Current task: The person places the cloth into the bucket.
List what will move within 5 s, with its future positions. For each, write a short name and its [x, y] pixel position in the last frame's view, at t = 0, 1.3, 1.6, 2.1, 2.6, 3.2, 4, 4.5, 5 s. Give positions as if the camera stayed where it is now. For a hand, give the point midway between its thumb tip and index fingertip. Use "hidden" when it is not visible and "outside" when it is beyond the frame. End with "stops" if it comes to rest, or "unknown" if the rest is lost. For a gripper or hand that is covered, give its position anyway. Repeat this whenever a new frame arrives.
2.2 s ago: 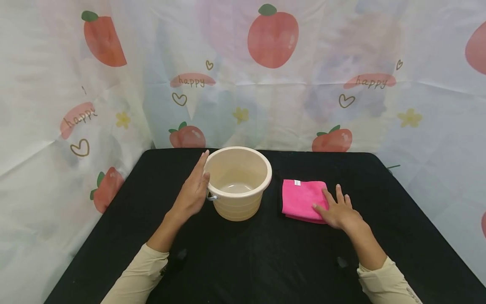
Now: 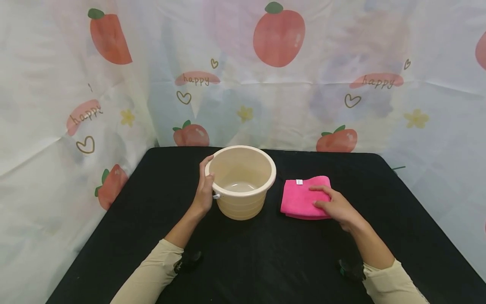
folded pink cloth: [306, 198] [319, 183] [317, 178] [317, 172] [314, 163] [311, 154] [289, 155] [277, 155] [267, 159]
right hand: [319, 194] [332, 173] [332, 168] [332, 162] [328, 152] [325, 144] [306, 145] [294, 146] [282, 151]

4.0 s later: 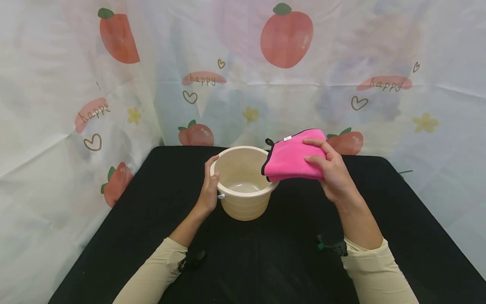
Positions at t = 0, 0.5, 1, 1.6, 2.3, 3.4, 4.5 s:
folded pink cloth: [295, 156] [283, 156] [273, 160] [261, 164] [258, 163] [255, 165] [255, 168]
right hand: [312, 147] [300, 147] [288, 152] [276, 155] [273, 154] [272, 154] [268, 158]

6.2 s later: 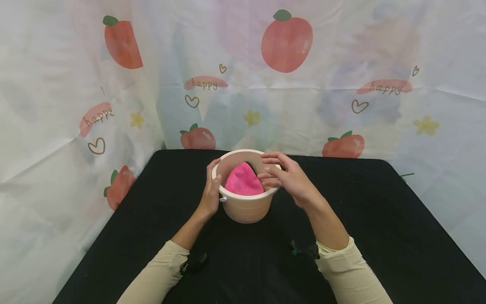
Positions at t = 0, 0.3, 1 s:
right hand: [272, 162] [277, 162] [286, 161]

